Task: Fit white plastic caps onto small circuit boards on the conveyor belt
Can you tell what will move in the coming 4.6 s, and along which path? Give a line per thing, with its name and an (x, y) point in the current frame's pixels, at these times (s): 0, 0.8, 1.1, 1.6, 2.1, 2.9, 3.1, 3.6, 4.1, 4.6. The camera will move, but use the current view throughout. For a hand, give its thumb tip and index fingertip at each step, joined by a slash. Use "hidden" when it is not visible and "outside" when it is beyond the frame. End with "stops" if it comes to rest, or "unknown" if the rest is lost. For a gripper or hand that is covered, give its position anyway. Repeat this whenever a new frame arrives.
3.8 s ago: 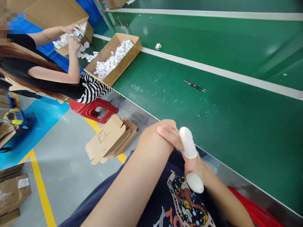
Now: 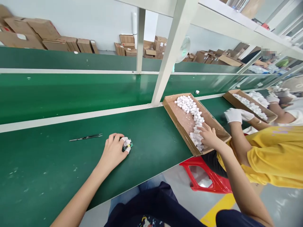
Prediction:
small green circuit board: (128, 144) (138, 148) (141, 151) (143, 151) (146, 151) (147, 149) (147, 148) (146, 148) (141, 108) (144, 100)
white plastic cap: hidden hidden (165, 142) (151, 147) (151, 147) (149, 147) (149, 145) (149, 146) (141, 107) (144, 99)
left hand: (126, 147)/(125, 142) (135, 156)/(131, 145) (134, 157)/(135, 147) (137, 157)/(135, 149) (134, 155)/(134, 150) (137, 157)/(135, 149) (137, 157)/(135, 149) (136, 158)/(132, 150) (127, 150)/(122, 138) (127, 151)/(124, 140)
right hand: (204, 138)/(198, 137) (198, 134)/(199, 131) (156, 148)/(155, 140) (139, 154)/(137, 147) (135, 154)/(139, 149) (135, 154)/(138, 149) (137, 157)/(139, 148) (140, 154)/(141, 151) (133, 113)/(135, 111) (95, 114)/(90, 114)

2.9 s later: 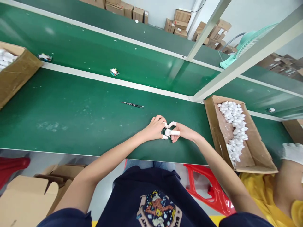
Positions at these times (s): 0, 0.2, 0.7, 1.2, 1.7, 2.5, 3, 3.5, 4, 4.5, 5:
small green circuit board: (167, 133) (167, 133) (165, 132) (173, 94) (179, 87) stops
small green circuit board: (114, 72) (114, 72) (114, 72) (114, 72) (124, 76) (187, 127) (189, 128) (185, 128) (176, 131) (174, 129) (185, 125)
white plastic cap: (168, 132) (168, 131) (167, 131) (173, 93) (179, 86) stops
left hand: (165, 135)/(165, 128) (166, 135)/(166, 128) (164, 136)/(163, 128) (163, 125)/(164, 113) (162, 126)/(164, 116) (166, 134)/(169, 119) (164, 128)/(166, 119) (164, 130)/(166, 122) (168, 136)/(170, 127) (167, 135)/(169, 128) (165, 128)/(167, 122)
right hand: (167, 132)/(168, 129) (168, 135)/(168, 129) (167, 134)/(169, 132) (172, 95)/(173, 94) (140, 83)/(136, 81) (194, 127)/(193, 120) (228, 147)/(220, 141) unknown

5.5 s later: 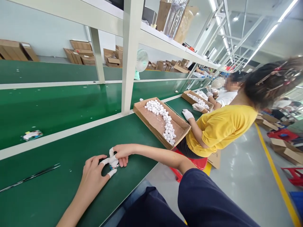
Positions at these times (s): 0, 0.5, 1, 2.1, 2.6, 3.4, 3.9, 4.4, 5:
white plastic cap: (114, 162) (114, 163) (114, 165) (114, 165) (114, 164) (115, 165) (115, 165) (116, 169) (113, 168)
left hand: (111, 169)/(109, 162) (111, 170)/(109, 163) (111, 170)/(109, 164) (112, 170)/(110, 163) (111, 170)/(110, 163) (111, 171)/(110, 164) (112, 170)/(111, 161) (116, 175)/(114, 165) (113, 171)/(112, 162)
right hand: (117, 161)/(115, 161) (116, 162)/(115, 164) (115, 166)/(115, 165) (115, 169)/(115, 163) (113, 167)/(114, 162) (113, 164)/(116, 163) (111, 166)/(115, 164) (115, 167)/(117, 166) (114, 172)/(117, 162)

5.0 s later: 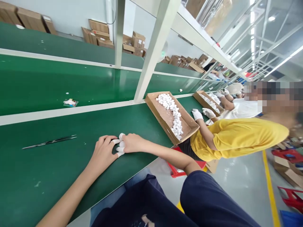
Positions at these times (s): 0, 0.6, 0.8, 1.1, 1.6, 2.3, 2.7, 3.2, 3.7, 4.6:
small green circuit board: (119, 148) (123, 144) (122, 143) (116, 147) (109, 155) (110, 154) (112, 154) (111, 154) (109, 151) (136, 96)
small green circuit board: hidden hidden hidden outside outside outside outside outside outside (75, 101)
white plastic cap: (120, 148) (123, 142) (123, 141) (118, 145) (112, 154) (113, 152) (112, 153) (112, 152) (110, 149) (136, 95)
left hand: (119, 150)/(119, 142) (119, 150)/(118, 142) (119, 150)/(118, 142) (120, 152)/(119, 145) (122, 155)/(120, 147) (123, 155)/(120, 146) (123, 154)/(120, 145) (122, 154)/(120, 145) (110, 148)/(110, 140) (109, 144)/(111, 138)
right hand: (121, 151)/(124, 143) (123, 148)/(124, 144) (127, 149)/(127, 147) (126, 149)/(131, 150) (122, 152)/(125, 151) (124, 151)/(126, 151) (121, 149)/(122, 145) (122, 150)/(122, 145) (121, 146)/(125, 142) (78, 105)/(78, 104)

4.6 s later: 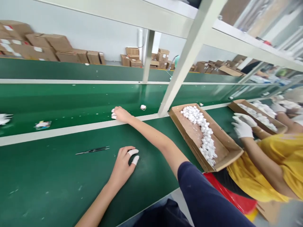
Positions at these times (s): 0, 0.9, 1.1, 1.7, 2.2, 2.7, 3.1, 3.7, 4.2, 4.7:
small green circuit board: (114, 114) (152, 160) (152, 166) (153, 166) (152, 169) (140, 185) (121, 191) (123, 191) (129, 185) (134, 182)
left hand: (136, 156)/(138, 151) (143, 161)/(141, 154) (145, 166)/(138, 161) (142, 165)/(145, 155) (143, 168)/(144, 157) (148, 173)/(146, 162) (147, 173)/(146, 165) (147, 172)/(146, 165) (147, 172)/(146, 164) (147, 171)/(147, 162)
right hand: (115, 116)/(115, 116) (214, 134)/(213, 134) (213, 133)/(213, 133) (214, 133)/(213, 133) (211, 129)/(210, 130) (155, 169)/(154, 164) (150, 169)/(151, 163) (148, 167)/(150, 162) (147, 163)/(149, 162) (151, 173)/(150, 164)

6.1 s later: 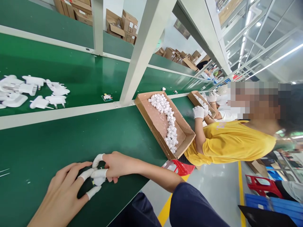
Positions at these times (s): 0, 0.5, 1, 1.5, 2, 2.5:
small green circuit board: (98, 179) (98, 177) (103, 179) (103, 180) (93, 189) (53, 112)
white plastic cap: hidden (99, 178) (103, 181) (103, 182) (100, 184) (53, 109)
left hand: (89, 180)/(93, 172) (89, 180)/(93, 172) (98, 186)/(96, 178) (99, 188)/(98, 178) (87, 193)/(79, 181) (70, 199)/(68, 189)

